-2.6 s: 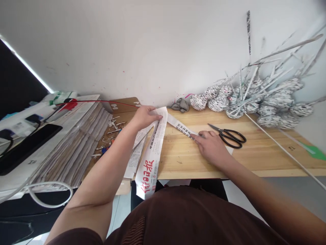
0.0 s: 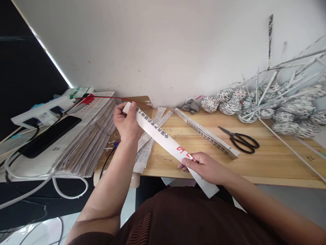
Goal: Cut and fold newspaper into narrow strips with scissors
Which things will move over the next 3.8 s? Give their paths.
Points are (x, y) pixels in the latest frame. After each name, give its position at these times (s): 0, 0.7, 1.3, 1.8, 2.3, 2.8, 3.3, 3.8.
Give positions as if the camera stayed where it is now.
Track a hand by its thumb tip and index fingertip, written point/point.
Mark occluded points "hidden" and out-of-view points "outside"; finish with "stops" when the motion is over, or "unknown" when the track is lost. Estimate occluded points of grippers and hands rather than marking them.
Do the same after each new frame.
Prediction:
newspaper strip with red characters: (170, 146) (175, 148) (176, 150) (164, 129) (164, 129) (165, 129) (161, 123) (157, 117)
black-handled scissors: (239, 139) (239, 139) (239, 139) (239, 139) (239, 139) (239, 139) (238, 139) (248, 130)
left hand: (134, 101)/(128, 106) (158, 115)/(161, 117) (138, 108)/(146, 113) (155, 115)/(163, 115) (160, 122)/(165, 121) (165, 130)/(169, 132) (160, 120)/(164, 127) (154, 112)/(160, 116)
right hand: (180, 160)/(179, 169) (177, 155)/(178, 161) (175, 153)/(180, 160) (176, 147)/(179, 154) (180, 149)/(181, 155) (187, 160)/(192, 170) (246, 145)/(248, 144) (231, 144)/(231, 147)

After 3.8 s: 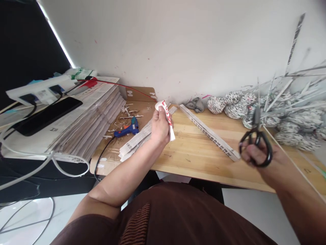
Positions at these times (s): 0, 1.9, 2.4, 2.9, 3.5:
newspaper strip with red characters: (163, 111) (163, 112) (166, 113) (168, 115) (167, 117)
black-handled scissors: (256, 136) (184, 158) (187, 160) (186, 159) (188, 162)
right hand: (235, 148)/(234, 150) (187, 164)/(179, 168) (183, 155)/(178, 168) (181, 153)/(180, 167) (179, 168)/(191, 175)

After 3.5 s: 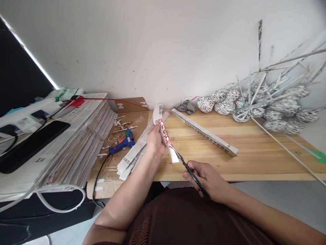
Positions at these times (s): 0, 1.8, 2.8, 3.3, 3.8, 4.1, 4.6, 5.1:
newspaper strip with red characters: (160, 125) (167, 126) (173, 132) (177, 136) (180, 141) (179, 141) (171, 134) (176, 141)
black-handled scissors: (188, 169) (193, 167) (201, 169) (207, 168) (204, 166) (202, 168) (204, 170) (205, 171)
left hand: (158, 119)/(161, 124) (166, 120)/(171, 123) (175, 133)/(174, 122) (180, 137)/(178, 125) (188, 145)/(185, 132) (186, 144)/(183, 130) (174, 133)/(176, 130) (175, 134)/(179, 134)
right hand: (180, 175)/(194, 179) (189, 165)/(192, 177) (200, 164)/(194, 181) (205, 162)/(203, 187) (204, 158)/(191, 183) (199, 161)/(200, 186) (197, 166)/(204, 182) (198, 165)/(199, 178)

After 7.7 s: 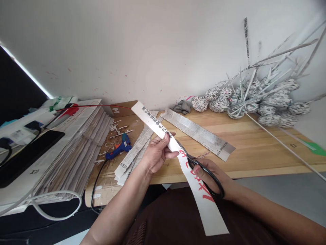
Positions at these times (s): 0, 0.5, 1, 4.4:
newspaper strip with red characters: (181, 155) (178, 156) (183, 162) (183, 163)
right hand: (191, 165)/(198, 177) (189, 170)/(196, 180) (191, 154)/(188, 177) (186, 158)/(195, 169)

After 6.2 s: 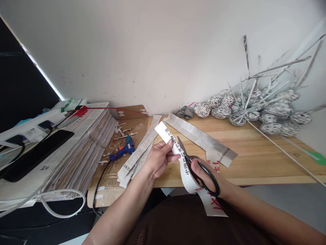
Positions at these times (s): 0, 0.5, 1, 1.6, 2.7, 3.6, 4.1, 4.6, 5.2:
newspaper strip with red characters: (188, 181) (188, 183) (194, 186) (190, 185) (193, 188) (190, 183) (166, 144) (142, 91) (154, 142)
black-handled scissors: (194, 167) (193, 168) (194, 166) (196, 168) hidden (196, 163) (224, 146) (232, 151) (247, 145)
left hand: (175, 141)/(176, 143) (168, 136)/(172, 140) (177, 142)/(177, 144) (171, 136)/(175, 141) (180, 147)/(178, 147) (178, 146)/(177, 148) (137, 96)/(136, 101) (115, 81)/(113, 86) (125, 146)/(138, 155)

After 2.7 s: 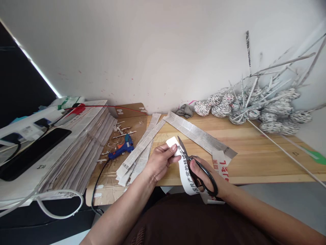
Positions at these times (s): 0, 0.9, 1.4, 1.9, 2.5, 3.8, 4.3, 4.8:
newspaper strip with red characters: (192, 187) (190, 182) (166, 143) (141, 88) (153, 141) stops
black-handled scissors: hidden (196, 162) (224, 145) (232, 149) (247, 144) (212, 177) (210, 176) (210, 174)
left hand: (180, 146)/(178, 146) (178, 145)/(177, 147) (135, 93)/(135, 99) (113, 78)/(111, 83) (124, 144)/(137, 153) (215, 192)/(208, 173) (211, 189)/(204, 170) (209, 186)/(204, 169)

